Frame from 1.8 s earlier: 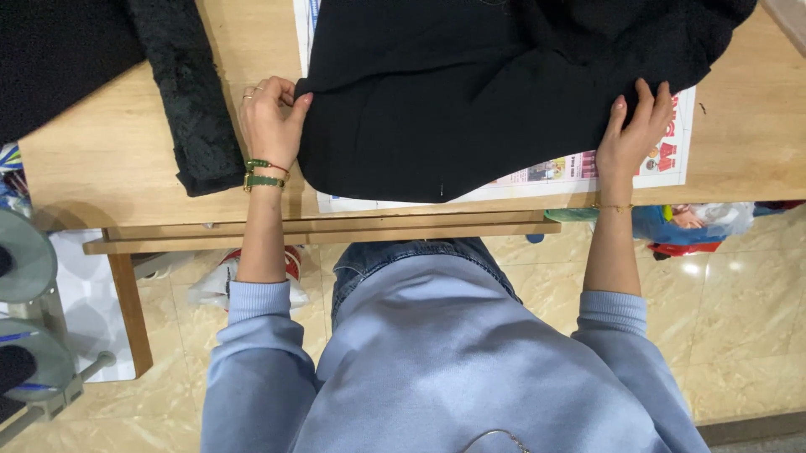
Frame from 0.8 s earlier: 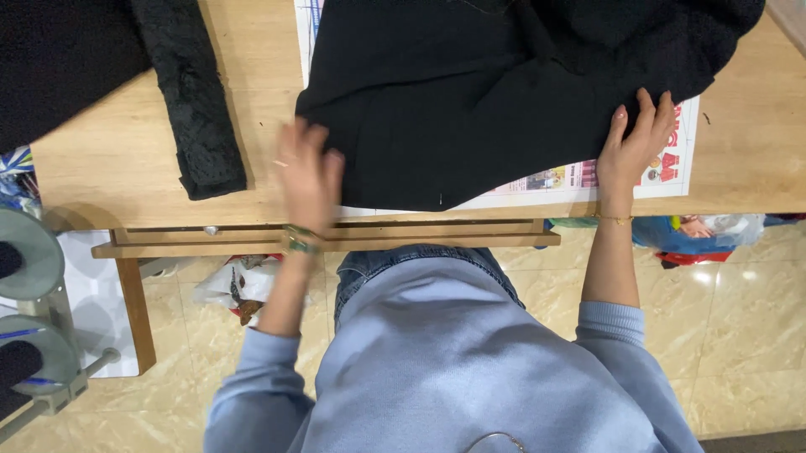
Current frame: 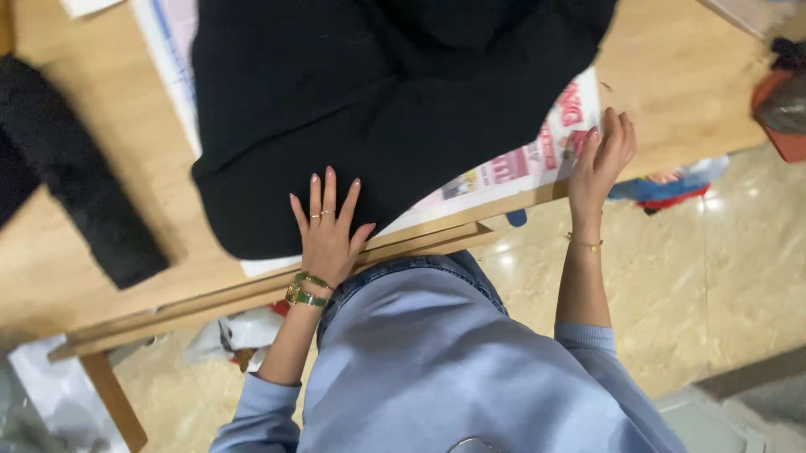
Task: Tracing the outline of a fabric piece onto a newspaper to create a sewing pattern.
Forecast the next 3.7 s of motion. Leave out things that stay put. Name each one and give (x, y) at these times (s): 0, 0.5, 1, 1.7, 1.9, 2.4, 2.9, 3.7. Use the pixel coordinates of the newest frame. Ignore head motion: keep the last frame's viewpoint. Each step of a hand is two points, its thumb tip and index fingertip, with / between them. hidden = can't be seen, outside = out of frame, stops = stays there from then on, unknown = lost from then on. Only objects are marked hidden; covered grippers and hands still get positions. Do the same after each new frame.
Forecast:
left hand: (376, 223)/(362, 181) (543, 159)/(554, 109) (565, 125)/(575, 77) (565, 129)/(575, 80) (564, 127)/(575, 78) (564, 125)/(574, 76) (563, 99)/(571, 82) (384, 221)/(387, 209)
right hand: (595, 131)/(609, 110) (624, 142)/(651, 120) (652, 87)/(667, 65) outside outside outside (798, 62)/outside unknown

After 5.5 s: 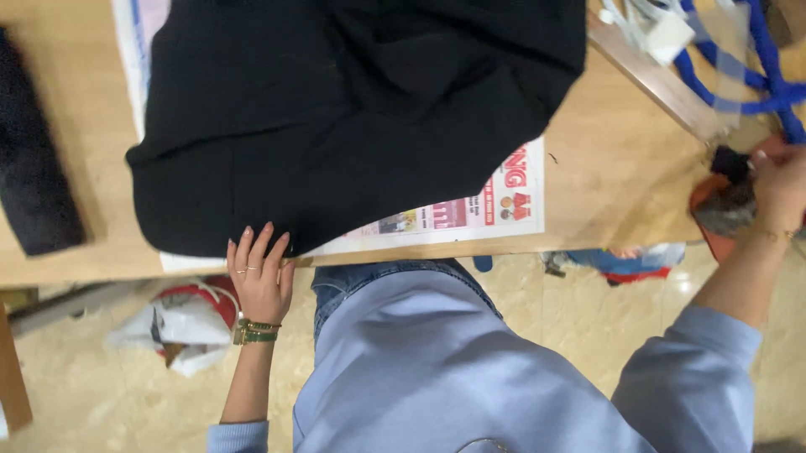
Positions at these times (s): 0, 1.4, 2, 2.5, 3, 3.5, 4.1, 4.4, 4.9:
black fabric garment piece: (340, 107) (340, 107) (340, 107) (394, 37) (400, 40) (400, 41) (398, 37) (401, 37) (408, 38)
small white tailor's chalk: hidden (497, 239) (539, 218) (575, 199) (575, 199) hidden hidden hidden hidden
left hand: (290, 258)/(287, 236) (498, 156)/(518, 143) (494, 142)/(516, 126) (497, 166)/(518, 131) (501, 167)/(519, 136) (497, 167)/(519, 138) (500, 162)/(522, 132) (502, 161)/(522, 129) (494, 159)/(527, 154)
right hand: (755, 147)/(771, 155) (495, 244)/(510, 227) (541, 188)/(549, 172) (554, 120)/(552, 119) (533, 103)/(550, 106) (532, 132)/(540, 135) (531, 130)/(538, 141) (532, 128)/(544, 148) (552, 138)/(570, 130)

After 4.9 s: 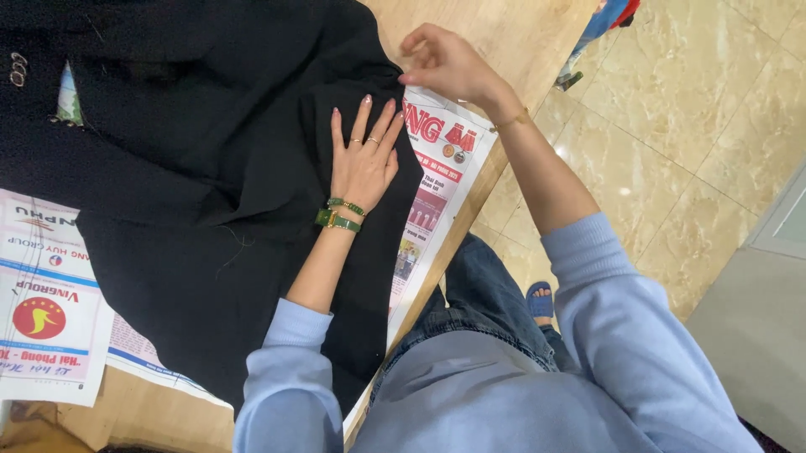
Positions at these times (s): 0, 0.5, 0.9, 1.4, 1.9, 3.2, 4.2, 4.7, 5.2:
black fabric garment piece: (236, 174) (243, 237) stops
small white tailor's chalk: hidden (466, 97) (456, 103) (470, 91) (386, 162) (473, 120) outside outside outside
left hand: (391, 146)/(403, 114) (396, 155)/(403, 114) (397, 241)/(385, 210) (347, 411)/(332, 400) (371, 418)/(348, 413) (462, 232)/(450, 193) (524, 149)/(497, 125) (511, 178)/(484, 159) (490, 208)/(460, 194)
right hand: (402, 78)/(406, 53) (462, 109)/(471, 93) (459, 105)/(467, 102) (473, 93)/(471, 78) (383, 166)/(396, 158) (478, 122)/(476, 112) outside outside outside

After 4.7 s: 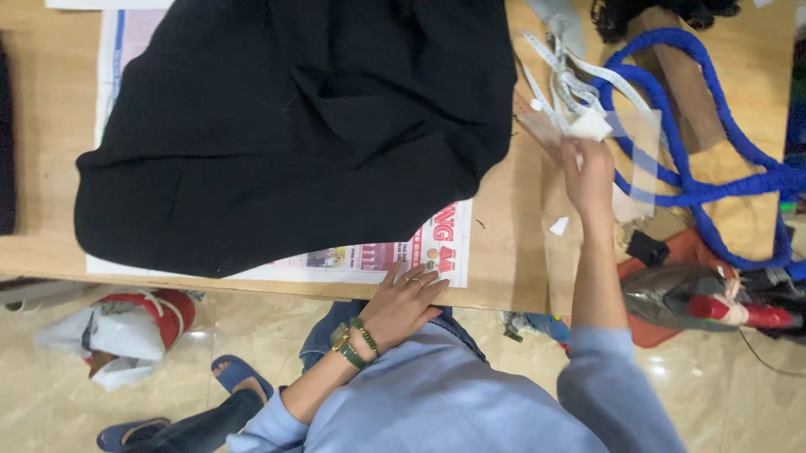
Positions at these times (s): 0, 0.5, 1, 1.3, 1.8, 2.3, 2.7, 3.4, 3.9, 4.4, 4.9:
black pen: hidden hidden hidden hidden (635, 147) (593, 226) (512, 250) (497, 228) (468, 240) (475, 233) (473, 232)
left hand: (444, 311)/(448, 282) (415, 305)/(415, 276) (429, 288)/(429, 264) (434, 280)/(435, 254) (423, 306)/(434, 280) (376, 322)/(397, 303) (408, 240)/(424, 232) (430, 220)/(457, 200) (420, 223)/(455, 200) stops
right hand: (563, 146)/(565, 142) (578, 56)/(574, 61) unknown

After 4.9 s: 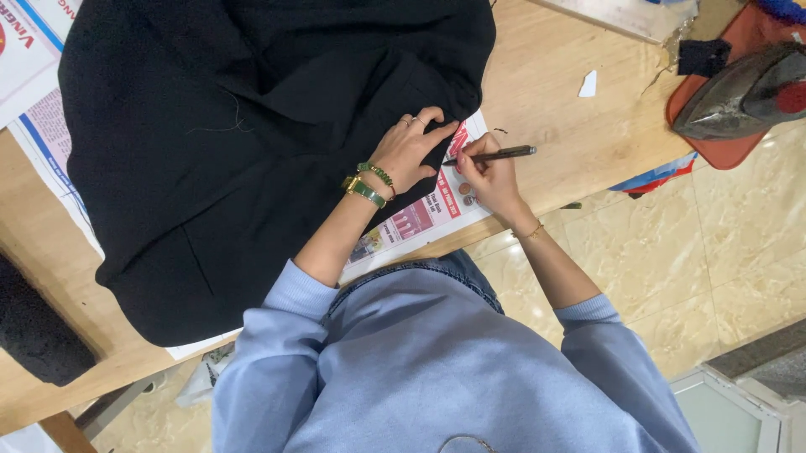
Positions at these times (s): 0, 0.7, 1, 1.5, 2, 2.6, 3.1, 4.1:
black pen: (490, 156) (502, 145) (506, 142) (509, 133) (508, 135) (524, 135) (493, 164) (486, 180)
right hand: (457, 152)/(463, 153) (472, 135)/(475, 138) (478, 131)/(480, 133) (479, 124)/(481, 128) (480, 123)/(483, 128) (497, 119)/(497, 125) (464, 157)/(468, 158) (455, 176)/(459, 176)

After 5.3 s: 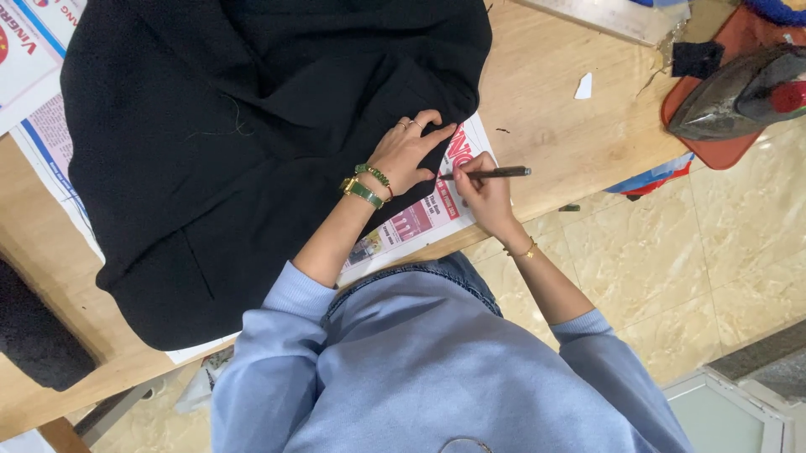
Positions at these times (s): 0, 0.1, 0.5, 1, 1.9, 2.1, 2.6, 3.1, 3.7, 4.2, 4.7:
black pen: (486, 174) (487, 167) (489, 162) (499, 147) (465, 233) (436, 246) (396, 270) (432, 311) (433, 388) (368, 355) (331, 317)
left hand: (429, 176)/(452, 130) (429, 176)/(452, 130) (429, 177)/(451, 131) (428, 178)/(450, 131) (368, 201)/(381, 191) (316, 235)/(326, 224) (287, 278)/(294, 267) (325, 297)/(332, 286) (366, 377)/(372, 368) (261, 355)/(265, 347) (280, 314)/(289, 300)
right hand: (455, 171)/(461, 172) (457, 164)/(462, 165) (458, 155)/(464, 156) (470, 135)/(475, 140) (435, 224)/(443, 220) (408, 240)/(416, 233) (367, 267)/(372, 259) (411, 296)/(410, 291) (412, 373)/(411, 369) (346, 342)/(352, 338) (303, 307)/(311, 307)

